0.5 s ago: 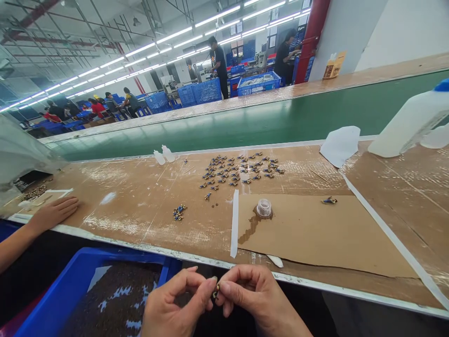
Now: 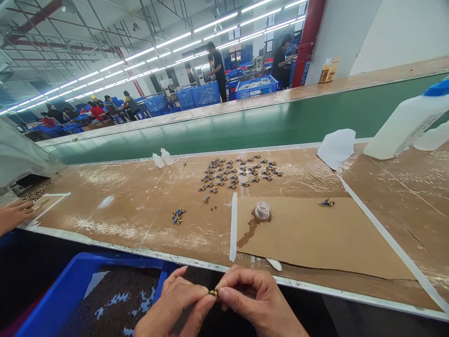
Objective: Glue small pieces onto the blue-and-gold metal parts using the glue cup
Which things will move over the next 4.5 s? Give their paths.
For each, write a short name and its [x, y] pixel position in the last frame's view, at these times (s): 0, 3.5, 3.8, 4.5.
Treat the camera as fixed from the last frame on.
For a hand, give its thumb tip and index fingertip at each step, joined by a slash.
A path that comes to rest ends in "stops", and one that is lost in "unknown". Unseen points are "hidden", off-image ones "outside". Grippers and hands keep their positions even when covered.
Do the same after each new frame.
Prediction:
blue-and-gold metal part: [213, 293] [222, 157] hidden hidden
left hand: [205, 301]/[206, 298] [223, 157]/[220, 158] [201, 168]/[199, 167] [216, 165]/[214, 168]

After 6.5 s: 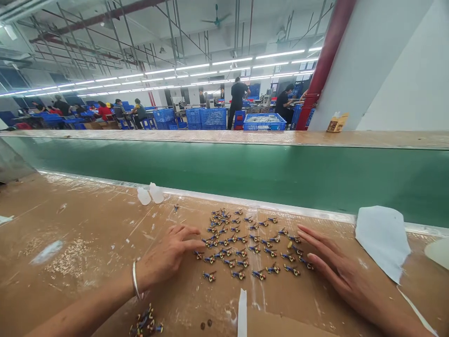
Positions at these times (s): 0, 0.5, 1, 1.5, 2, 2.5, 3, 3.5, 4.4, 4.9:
blue-and-gold metal part: hidden hidden hidden hidden hidden hidden [257, 221] [270, 219] [295, 240] [324, 274]
left hand: [177, 247]/[206, 247] [194, 225]/[219, 225] [190, 216]/[213, 219] [188, 217]/[210, 222] [201, 209]/[222, 210] [236, 218]/[239, 221] [253, 226]/[255, 229] [266, 223]/[263, 222] [264, 232]/[264, 229] [273, 239]/[266, 238]
right hand: [310, 258]/[297, 234] [322, 251]/[310, 229] [322, 249]/[310, 229] [318, 249]/[308, 230] [319, 247]/[307, 231] [320, 246]/[307, 233] [315, 248]/[303, 234] [271, 219]/[266, 218] [296, 240]/[296, 247] [323, 260]/[328, 270]

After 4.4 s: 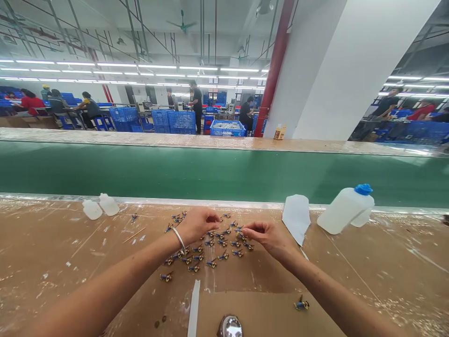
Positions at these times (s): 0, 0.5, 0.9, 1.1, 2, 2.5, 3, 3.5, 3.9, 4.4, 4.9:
blue-and-gold metal part: [239, 229] [260, 252] [259, 253] [259, 253] [259, 253] [259, 253] hidden hidden hidden hidden hidden
blue-and-gold metal part: hidden [229, 231] [230, 222] [227, 214] [219, 215] [219, 216] [220, 221] hidden hidden hidden hidden
blue-and-gold metal part: hidden hidden hidden hidden hidden hidden hidden [202, 255] [205, 240] [206, 235] [207, 237]
left hand: [218, 227]/[219, 225] [227, 232]/[223, 232] [226, 222]/[225, 226] [225, 218]/[225, 219] [217, 218]/[218, 216] [218, 218]/[219, 216] [212, 228]/[213, 225] [195, 257]/[197, 259] [202, 241]/[201, 241] stops
right hand: [241, 229]/[242, 235] [261, 241]/[265, 248] [232, 218]/[233, 224] [228, 212]/[228, 218] [218, 214]/[221, 219] [220, 214]/[222, 219] [218, 222]/[223, 229] [217, 230]/[220, 233] [206, 239]/[211, 241] [207, 235]/[213, 239] [208, 236]/[214, 241]

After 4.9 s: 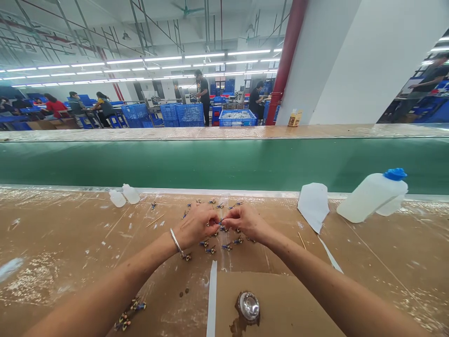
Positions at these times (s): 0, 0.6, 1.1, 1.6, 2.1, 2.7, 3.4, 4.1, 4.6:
blue-and-gold metal part: [221, 223] [232, 221] hidden hidden hidden hidden hidden hidden hidden
blue-and-gold metal part: hidden hidden [325, 289] [323, 274] [298, 246] hidden hidden hidden hidden
batch of blue-and-gold metal parts: [217, 237] [217, 237] [217, 237] [217, 237] [217, 237] [222, 227] [227, 218] [233, 213] [237, 185]
left hand: [217, 225]/[216, 226] [215, 233]/[214, 234] [230, 228]/[229, 226] [300, 266]/[293, 265] [291, 244]/[278, 242] [192, 261]/[191, 217] [224, 222]/[217, 196] [217, 227]/[213, 197] [239, 188]/[238, 181]
right hand: [222, 222]/[228, 227] [234, 223]/[241, 227] [326, 290]/[321, 288] [320, 272]/[314, 270] [291, 244]/[286, 241] [253, 252]/[252, 216] [229, 235]/[234, 205] [228, 229]/[236, 199] [238, 191]/[242, 179]

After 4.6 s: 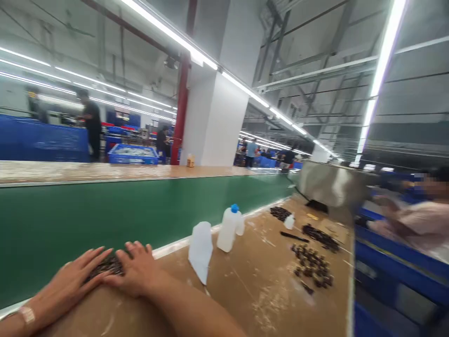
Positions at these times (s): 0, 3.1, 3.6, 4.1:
batch of blue-and-gold metal parts: [107, 267] [175, 248] stops

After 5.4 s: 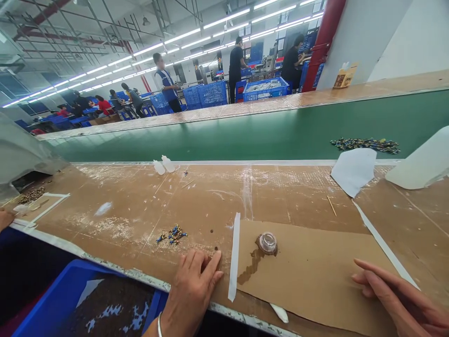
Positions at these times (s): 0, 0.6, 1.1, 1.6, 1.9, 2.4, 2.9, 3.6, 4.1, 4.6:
blue-and-gold metal part: [162, 238] [160, 238] [163, 235] [227, 242] [276, 237] [284, 237] [281, 236] [242, 232] [217, 245] [214, 245]
left hand: [217, 272]/[220, 252] [153, 249]/[158, 240] [160, 240]/[162, 233] [220, 247]/[216, 242] [264, 236]/[266, 237] [274, 232]/[274, 233] [271, 233]/[271, 234] [238, 235]/[227, 230] [216, 246]/[206, 247] [211, 247]/[202, 246]

